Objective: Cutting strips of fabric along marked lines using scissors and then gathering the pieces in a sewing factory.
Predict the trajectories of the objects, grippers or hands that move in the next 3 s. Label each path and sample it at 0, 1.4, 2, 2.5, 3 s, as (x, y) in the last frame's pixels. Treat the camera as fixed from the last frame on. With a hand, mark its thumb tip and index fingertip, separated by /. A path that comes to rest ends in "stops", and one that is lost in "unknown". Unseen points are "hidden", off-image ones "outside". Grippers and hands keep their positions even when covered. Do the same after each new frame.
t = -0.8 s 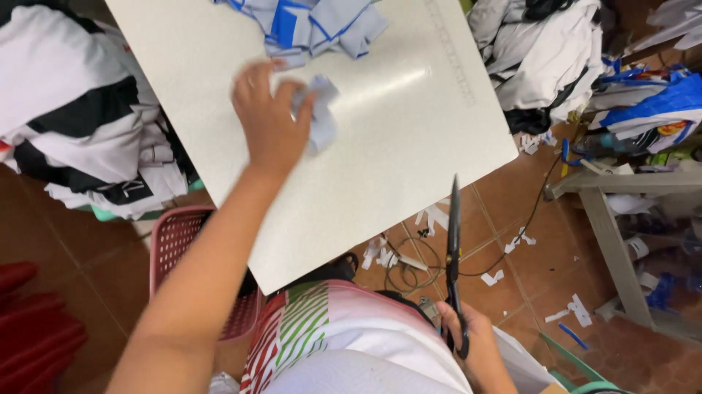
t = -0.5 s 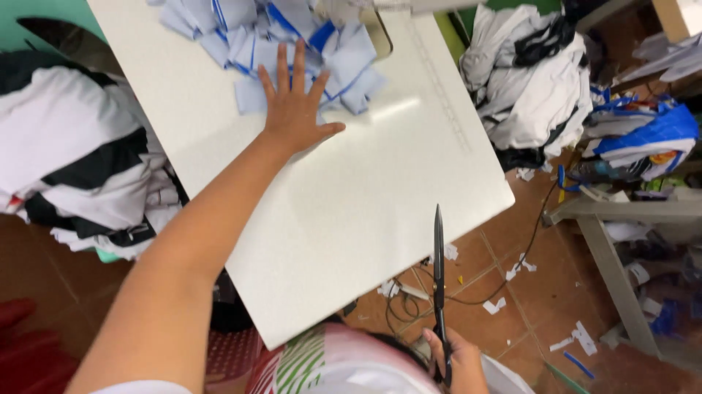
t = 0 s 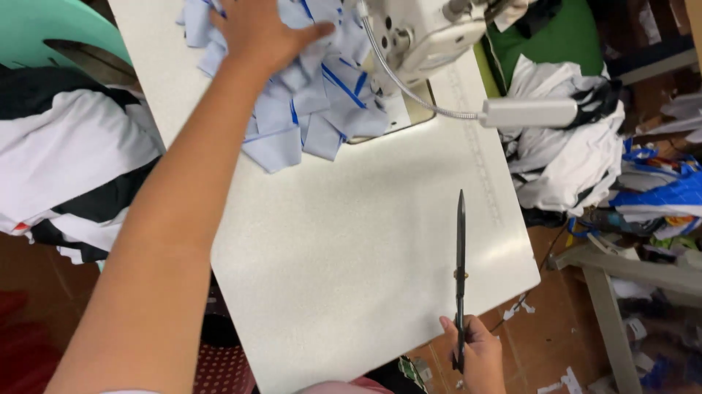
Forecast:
black scissors: (461, 279) (422, 146) hidden hidden (414, 121)
pile of light blue fabric pieces: (296, 82) (338, 201) (338, 201) (338, 201) (355, 234)
left hand: (332, 29)/outside outside (305, 13)/outside (274, 71)/(284, 61) (361, 280)/(324, 172)
right hand: (442, 318)/(458, 343) (439, 112)/(442, 103) outside outside (460, 51)/(448, 5)

